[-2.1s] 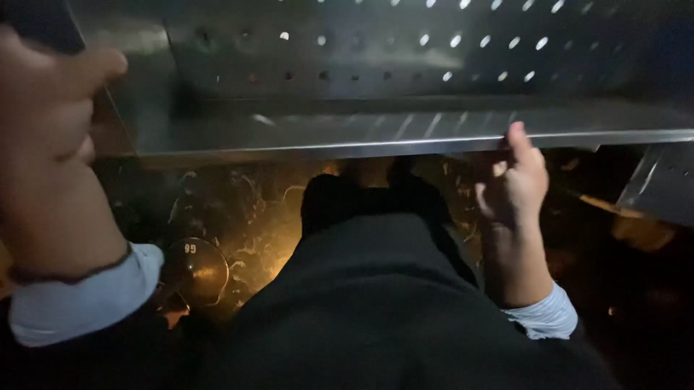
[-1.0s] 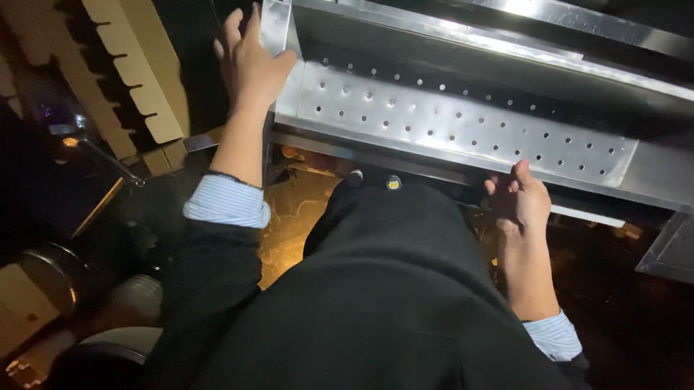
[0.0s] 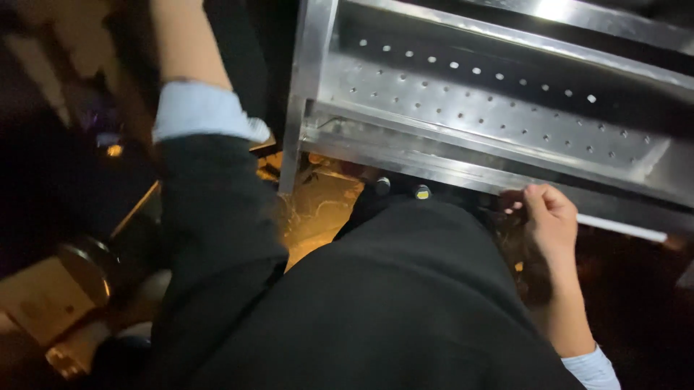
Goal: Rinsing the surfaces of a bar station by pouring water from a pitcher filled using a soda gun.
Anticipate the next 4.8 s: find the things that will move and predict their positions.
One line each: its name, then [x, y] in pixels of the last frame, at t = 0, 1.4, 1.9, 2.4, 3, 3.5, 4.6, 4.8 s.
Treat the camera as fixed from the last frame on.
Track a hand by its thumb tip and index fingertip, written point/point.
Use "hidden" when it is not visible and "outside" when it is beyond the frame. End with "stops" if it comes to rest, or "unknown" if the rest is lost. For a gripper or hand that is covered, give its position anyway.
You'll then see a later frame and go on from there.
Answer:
right hand: [530, 183]/[517, 201] outside outside outside outside outside outside outside

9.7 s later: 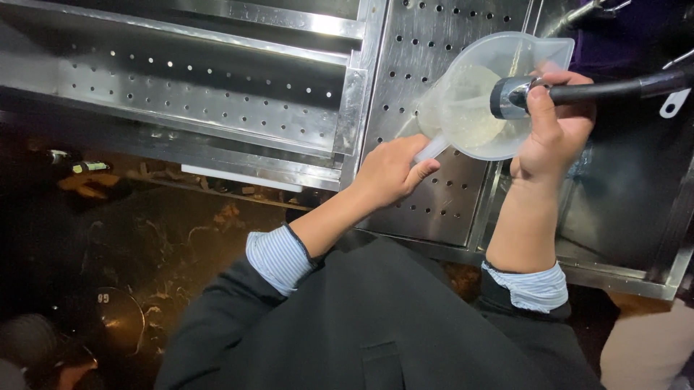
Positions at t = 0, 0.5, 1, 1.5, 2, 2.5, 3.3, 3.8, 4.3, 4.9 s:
right hand: [534, 91]/[548, 81] [535, 90]/[549, 81] [534, 91]/[549, 81] [534, 91]/[549, 81] [535, 90]/[549, 81] [534, 91]/[549, 80] [534, 88]/[549, 76] [606, 120]/[605, 89] [689, 34]/outside outside

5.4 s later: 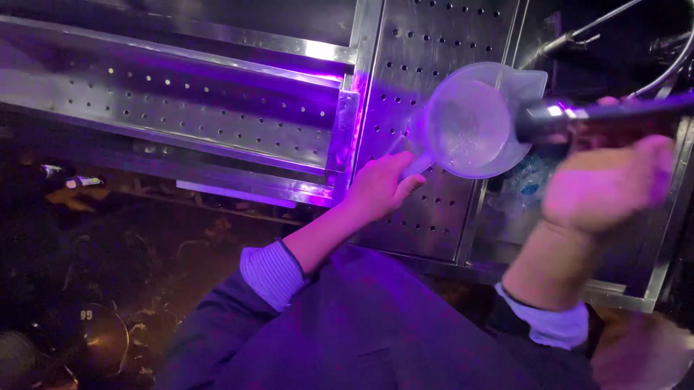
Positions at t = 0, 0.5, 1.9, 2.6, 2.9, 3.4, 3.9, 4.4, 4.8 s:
translucent plastic pitcher: [475, 121] [464, 133] [247, 95] [160, 92] [225, 102] [267, 112] [314, 123] [362, 134] [195, 78]
black hose with chrome nozzle: [564, 119] [539, 193] hidden hidden hidden hidden hidden hidden hidden
left hand: [425, 174]/[412, 175] [430, 215]/[424, 191] [29, 112]/[36, 103] [64, 121]/[53, 107] [63, 117]/[49, 108] [74, 117]/[53, 101] [63, 106]/[46, 83] [65, 104]/[19, 89] [88, 111]/[12, 105]
right hand: [657, 145]/[646, 108] [504, 219]/[519, 222] [255, 144]/[273, 163] [170, 112]/[193, 115] [234, 127]/[257, 127] unknown

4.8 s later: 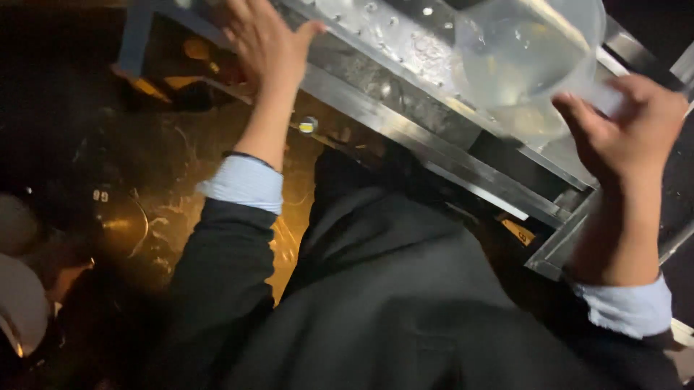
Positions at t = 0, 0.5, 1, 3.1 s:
translucent plastic pitcher: [529, 54] outside outside [652, 176]
left hand: [325, 22]/outside [283, 12]/outside [298, 26]/outside [450, 101]/[459, 96]
right hand: [557, 94]/[597, 95] outside outside [681, 183]/[669, 188]

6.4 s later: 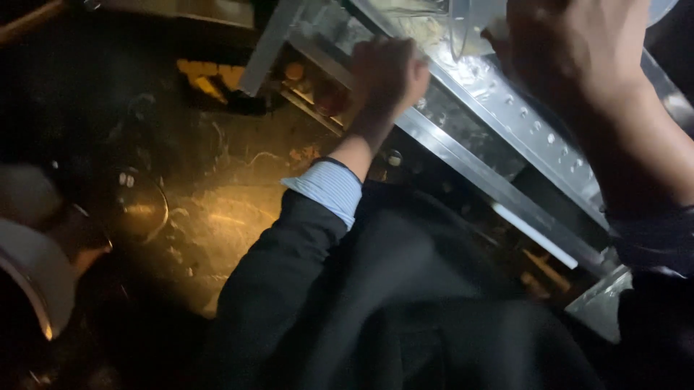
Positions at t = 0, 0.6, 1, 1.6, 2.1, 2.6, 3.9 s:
translucent plastic pitcher: [493, 24] [675, 215] outside outside outside outside outside
left hand: [417, 56]/[407, 62] [464, 87]/[454, 107] [650, 269]/[633, 270] outside outside outside outside
right hand: [555, 35]/[609, 63] [661, 221]/[689, 258] outside outside outside outside outside

